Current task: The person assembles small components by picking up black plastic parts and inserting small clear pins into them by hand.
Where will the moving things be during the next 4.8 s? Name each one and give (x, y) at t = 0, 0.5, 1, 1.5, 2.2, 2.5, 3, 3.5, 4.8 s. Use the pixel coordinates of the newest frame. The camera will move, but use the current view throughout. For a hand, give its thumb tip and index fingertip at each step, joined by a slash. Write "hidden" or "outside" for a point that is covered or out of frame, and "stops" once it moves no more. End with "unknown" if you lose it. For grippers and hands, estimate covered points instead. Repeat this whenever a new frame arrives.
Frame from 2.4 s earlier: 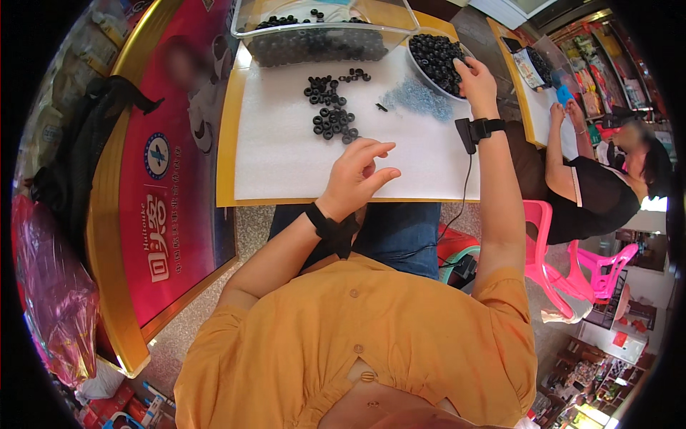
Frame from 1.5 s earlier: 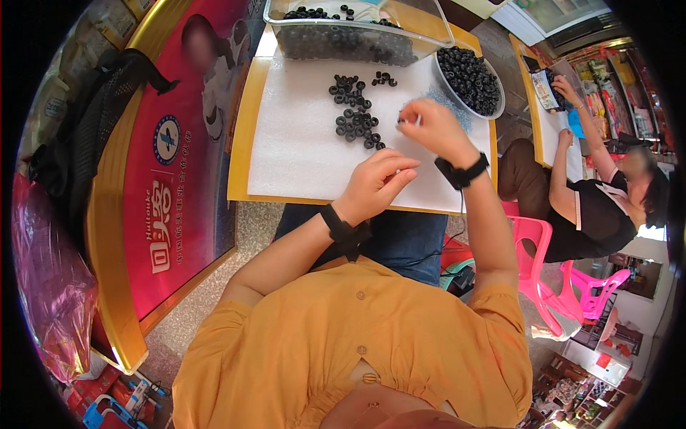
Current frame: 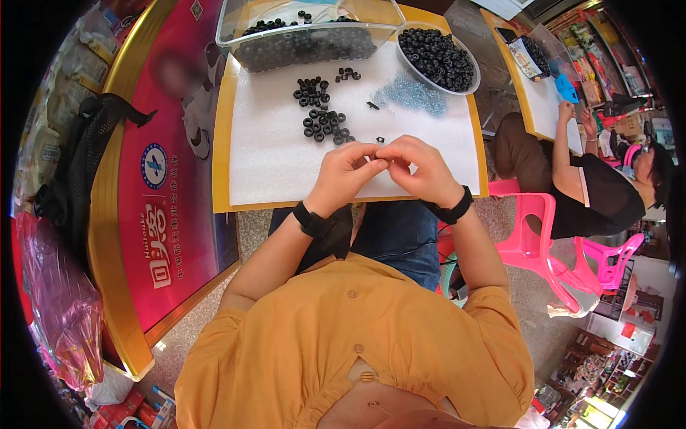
black plastic wheel: hidden (378, 154) (380, 157) (378, 156) (376, 155) (368, 145) (372, 147) (374, 149) (383, 159)
small black plastic hub: (379, 139) (379, 139) (379, 139) (379, 139) (379, 139) (378, 136) (390, 150) (400, 147) (389, 156)
left hand: (385, 164)/(384, 153) (382, 164)/(382, 148) (384, 165)/(385, 148) (382, 171)/(387, 154) (381, 165)/(382, 147) (372, 154)/(371, 137) (375, 157)/(376, 137) (376, 159)/(377, 139) (385, 166)/(386, 149)
right hand: (392, 163)/(385, 150) (393, 118)/(397, 117) (390, 156)/(388, 153) (388, 163)/(391, 161) (393, 151)/(391, 150) (385, 139)/(384, 134) (396, 153)/(388, 145) (408, 149)/(401, 139) (394, 160)/(390, 153)

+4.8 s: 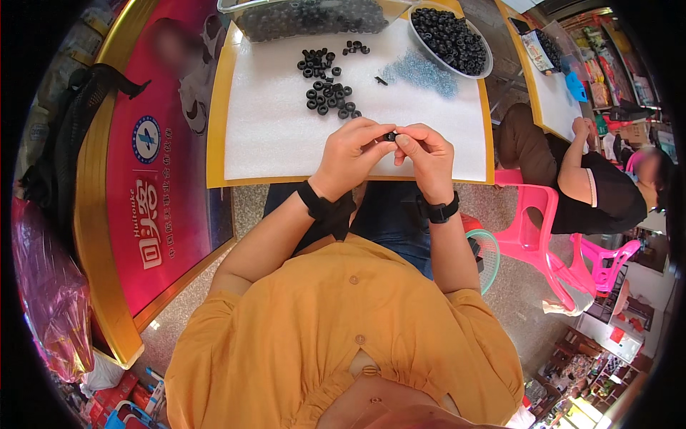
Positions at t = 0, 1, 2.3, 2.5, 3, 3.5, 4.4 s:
black plastic wheel: (389, 136) (393, 150) (388, 137) (388, 137) (390, 142) stops
left hand: (391, 145)/(392, 126) (392, 158)/(399, 140) (388, 147)/(392, 127) (387, 145)/(391, 125) (389, 150)/(394, 131) stops
right hand: (401, 139)/(397, 131) (404, 141)/(387, 142) (401, 138)/(395, 131) (399, 139)/(394, 131) (401, 140)/(393, 135) (403, 141)/(391, 135) (401, 142)/(401, 136)

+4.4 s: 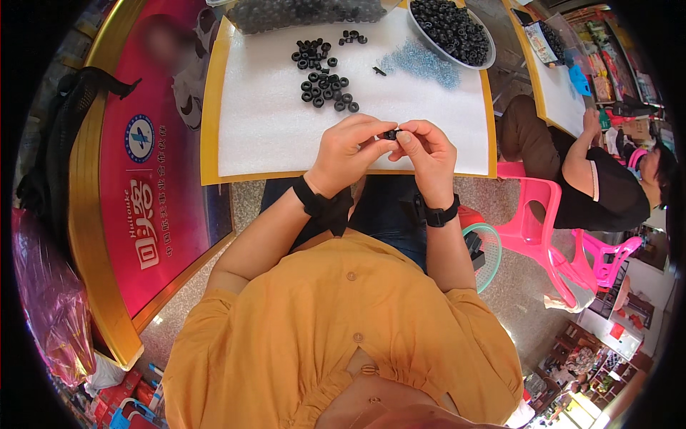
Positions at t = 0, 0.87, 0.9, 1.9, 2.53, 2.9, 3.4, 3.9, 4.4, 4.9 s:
black plastic wheel: hidden hidden hidden hidden hidden hidden hidden hidden (329, 51) (388, 117)
left hand: (390, 145)/(393, 124) (389, 151)/(397, 131) (388, 150)/(395, 130) (388, 146)/(394, 127) (393, 147)/(395, 112) (397, 147)/(398, 119) (399, 146)/(400, 121) (398, 143)/(399, 122) (391, 133)/(398, 117) (381, 116)/(389, 112)
right hand: (401, 135)/(400, 128) (400, 135)/(382, 139) (400, 134)/(382, 138) (399, 133)/(380, 134) (465, 63)/(461, 64) (428, 37)/(430, 29) (340, 40)/(331, 31) (342, 52)/(337, 45) (334, 54)/(335, 45) (393, 125)/(388, 110)

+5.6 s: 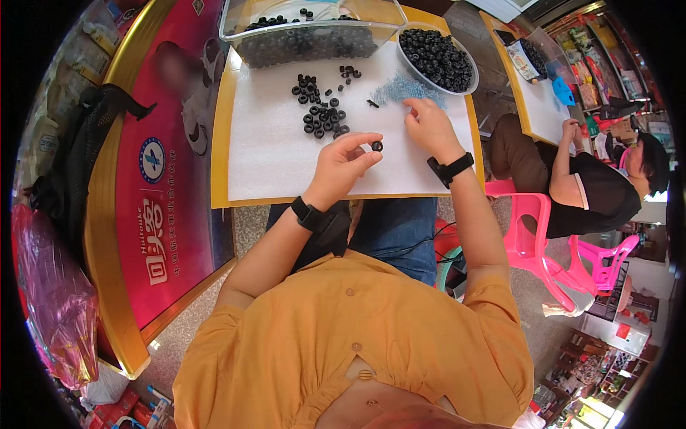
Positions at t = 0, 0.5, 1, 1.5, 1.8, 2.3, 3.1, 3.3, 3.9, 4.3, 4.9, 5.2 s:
small black plastic hub: (341, 88) (341, 88) (341, 88) (341, 88) (341, 88) (341, 88) (341, 88) (343, 87) (394, 140) (400, 145) stops
left hand: (379, 157)/(380, 139) (372, 151)/(378, 134) (370, 151)/(377, 137) (380, 165)/(384, 152) (376, 161)/(380, 146) (377, 164)/(383, 145) (368, 147)/(370, 133) (369, 147)/(372, 132) (375, 154)/(379, 140) (377, 162)/(379, 146) stops
right hand: (412, 114)/(406, 104) (409, 116)/(409, 114) (383, 145)/(382, 141) (388, 152)/(386, 148) (397, 147)/(392, 141) (388, 149)/(384, 148) (363, 98)/(363, 96) (346, 89)/(347, 82) (398, 142)/(390, 134) (400, 151)/(400, 139) (404, 156)/(404, 148) (402, 155)/(399, 144)

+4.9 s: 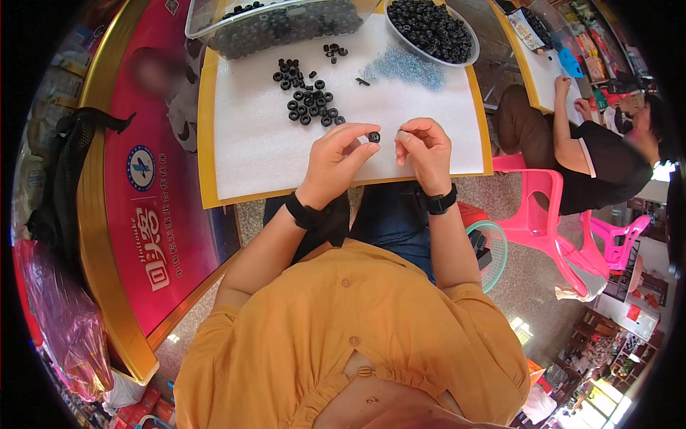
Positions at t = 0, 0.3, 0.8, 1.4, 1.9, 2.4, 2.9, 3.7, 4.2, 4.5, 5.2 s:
black plastic wheel: (374, 137) (373, 136) (379, 142) (376, 140) (378, 140) (379, 145) (384, 153) (380, 152) (381, 150) (379, 146) (374, 139)
small black plastic hub: (400, 131) (395, 130) (390, 131) (392, 131) (387, 139) (386, 144) (390, 153) hidden hidden hidden hidden
left hand: (375, 148)/(376, 130) (374, 146)/(376, 130) (378, 149)/(382, 131) (377, 149)/(381, 131) (379, 148)/(382, 131) (379, 153)/(382, 134) (383, 161)/(389, 142) (381, 163)/(387, 145) (380, 157)/(387, 140) (377, 155)/(383, 138) (373, 148)/(379, 129)
right hand: (402, 136)/(401, 127) (399, 135)/(395, 123) (398, 134)/(392, 124) (394, 137)/(391, 127) (389, 147)/(389, 135) (392, 152)/(389, 142) (396, 150)/(385, 143) (386, 144)/(381, 152) (390, 136)/(377, 148) (388, 134)/(373, 145) (385, 129)/(374, 139)

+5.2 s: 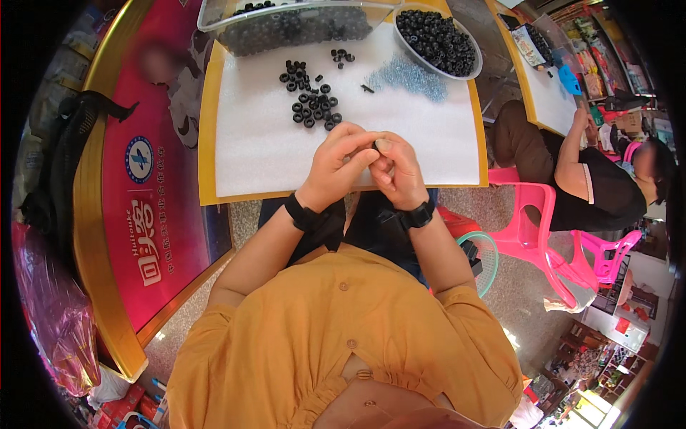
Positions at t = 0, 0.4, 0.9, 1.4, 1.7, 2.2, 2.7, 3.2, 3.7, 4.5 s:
black plastic wheel: (375, 146) (454, 45) hidden hidden hidden hidden hidden hidden hidden hidden
black plastic wheel: hidden hidden hidden hidden (317, 65) (369, 130) (374, 142) (371, 136) (376, 139) (378, 147)
left hand: (374, 155)/(380, 136) (375, 150)/(383, 130) (375, 146)/(384, 134) (377, 146)/(385, 139) (376, 145)/(384, 139) (366, 138)/(365, 117) (374, 151)/(376, 132) (374, 148)/(376, 129) (379, 151)/(380, 133) (382, 158)/(381, 140)
right hand: (387, 137)/(375, 146) (443, 45)/(451, 45) (356, 62)/(352, 56) (303, 68)/(291, 68) (322, 64)/(315, 57) (379, 123)/(375, 119) (384, 137)/(385, 133) (350, 64)/(348, 61) (334, 59)/(326, 55) (390, 93)/(383, 87)

